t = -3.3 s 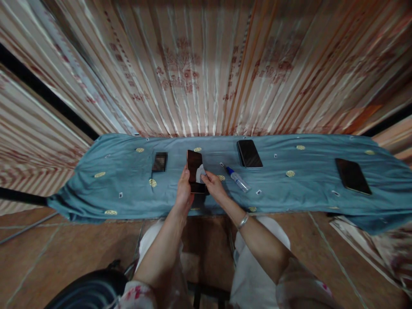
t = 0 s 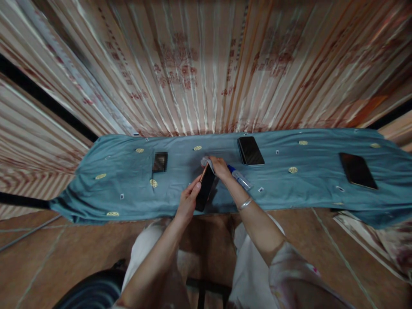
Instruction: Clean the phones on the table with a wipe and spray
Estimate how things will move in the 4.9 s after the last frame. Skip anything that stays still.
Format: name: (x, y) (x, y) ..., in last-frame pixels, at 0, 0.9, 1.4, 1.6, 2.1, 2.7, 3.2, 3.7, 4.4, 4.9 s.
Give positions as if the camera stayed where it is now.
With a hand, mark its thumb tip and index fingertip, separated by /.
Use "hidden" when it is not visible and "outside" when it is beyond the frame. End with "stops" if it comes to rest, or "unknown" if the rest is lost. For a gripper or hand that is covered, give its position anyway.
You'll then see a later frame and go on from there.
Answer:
black smartphone with copper edge: (205, 186) (201, 179) (194, 173) (190, 172) (189, 172) (187, 172) (188, 173) (190, 174) (199, 173) (198, 173)
white cleaning wipe: hidden hidden hidden (198, 174) (196, 174) (193, 177) (197, 175) (191, 182) (200, 170) (200, 169)
left hand: (202, 182)/(203, 175) (193, 176)/(197, 169) (185, 171)/(190, 167) (181, 170)/(186, 165) (179, 170)/(189, 165) (181, 171)/(190, 164) (181, 171)/(189, 165) (186, 175)/(194, 172) (195, 173)/(200, 165) (195, 172)/(199, 165)

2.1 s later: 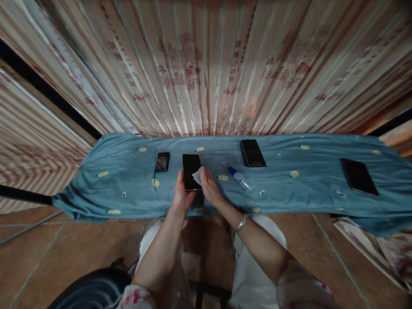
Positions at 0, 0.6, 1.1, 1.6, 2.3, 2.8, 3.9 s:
black smartphone with copper edge: (192, 173) (189, 173) (190, 173) (193, 174) (201, 174) (200, 174) hidden
white cleaning wipe: (198, 175) (196, 177) (199, 175) (193, 182) (203, 170) (203, 170) (207, 160)
left hand: (182, 170)/(191, 166) (184, 171)/(192, 164) (184, 171)/(191, 165) (188, 175)/(196, 173) (197, 173)/(203, 166) (197, 173)/(202, 166) unknown
right hand: (201, 170)/(200, 167) (207, 186)/(196, 179) (204, 188)/(198, 183) (196, 190)/(192, 187) (201, 176)/(201, 176) (201, 176)/(201, 174) (204, 177)/(196, 168)

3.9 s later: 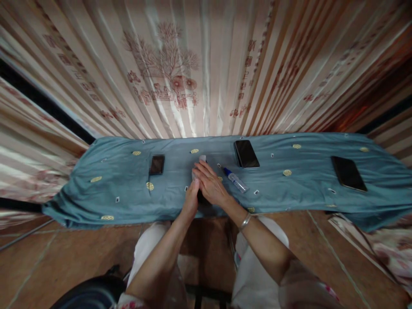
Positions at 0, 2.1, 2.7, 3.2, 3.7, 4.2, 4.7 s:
black smartphone with copper edge: hidden (196, 177) (190, 174) (181, 173) (189, 174) (197, 176) (194, 176)
white cleaning wipe: (201, 162) (206, 172) (203, 187) (200, 194) (189, 184) (196, 178) (201, 178)
right hand: (198, 179)/(190, 171) (204, 166)/(202, 170) (200, 178)/(198, 182) (203, 185)/(200, 189) (193, 195)/(184, 183) (197, 187)/(191, 176) (203, 184)/(196, 175)

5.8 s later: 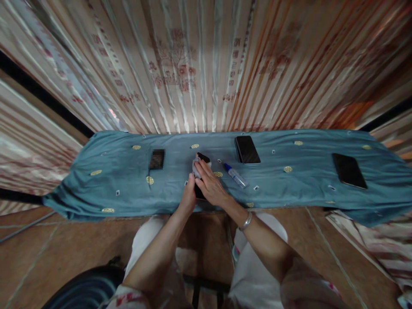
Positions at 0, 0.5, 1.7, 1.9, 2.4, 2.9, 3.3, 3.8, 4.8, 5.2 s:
black smartphone with copper edge: (202, 176) hidden (196, 173) (194, 172) (196, 171) (188, 170) (188, 171) (191, 168) (208, 177) (211, 184)
white cleaning wipe: (197, 166) (202, 160) (202, 165) (199, 169) (196, 170) (193, 178) (195, 178) (199, 176) (213, 158) (210, 157)
right hand: (196, 178)/(195, 161) (200, 170)/(200, 155) (200, 172)/(199, 161) (196, 179)/(195, 166) (192, 187)/(189, 170) (189, 196)/(183, 181) (189, 201)/(185, 181) (195, 190)/(198, 171) (215, 159)/(212, 152) (209, 162)/(206, 153)

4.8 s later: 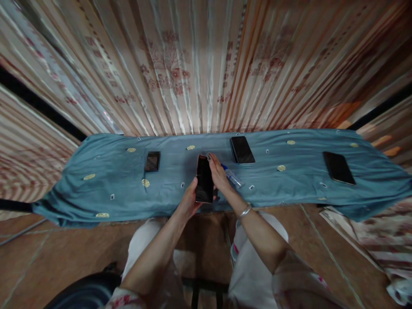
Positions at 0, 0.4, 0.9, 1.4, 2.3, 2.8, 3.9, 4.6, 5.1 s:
black smartphone with copper edge: (205, 179) (208, 185) (205, 184) (207, 187) (205, 187) (203, 188) (202, 182) stops
right hand: (211, 160)/(208, 154) (205, 164)/(202, 154) (196, 176)/(192, 178) (204, 165)/(200, 168) (202, 168)/(199, 174) (198, 172)/(195, 175) (202, 162)/(198, 164) (198, 166)/(194, 170) (205, 159)/(202, 168)

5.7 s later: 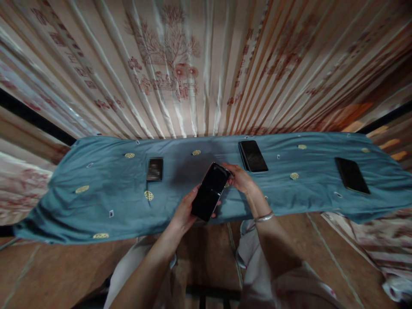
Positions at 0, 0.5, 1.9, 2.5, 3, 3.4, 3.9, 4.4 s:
black smartphone with copper edge: (210, 191) (203, 183) (191, 177) (184, 176) (187, 175) (190, 175) (196, 174) (189, 173)
white cleaning wipe: hidden (216, 180) (194, 174) (187, 185) (196, 179) (207, 191) (208, 188) (194, 193)
left hand: (199, 187)/(209, 184) (193, 183)/(198, 175) (186, 178)/(193, 169) (174, 176)/(188, 176) (174, 175)/(186, 169) (178, 175)/(193, 169) (198, 179)/(194, 173) (192, 175)/(194, 176)
right hand: (220, 164)/(221, 169) (214, 167)/(210, 177) (198, 190)/(188, 178) (192, 203)/(179, 195) (203, 196)/(189, 188) (206, 186)/(199, 183) (204, 189)/(201, 185) (194, 207)/(191, 186)

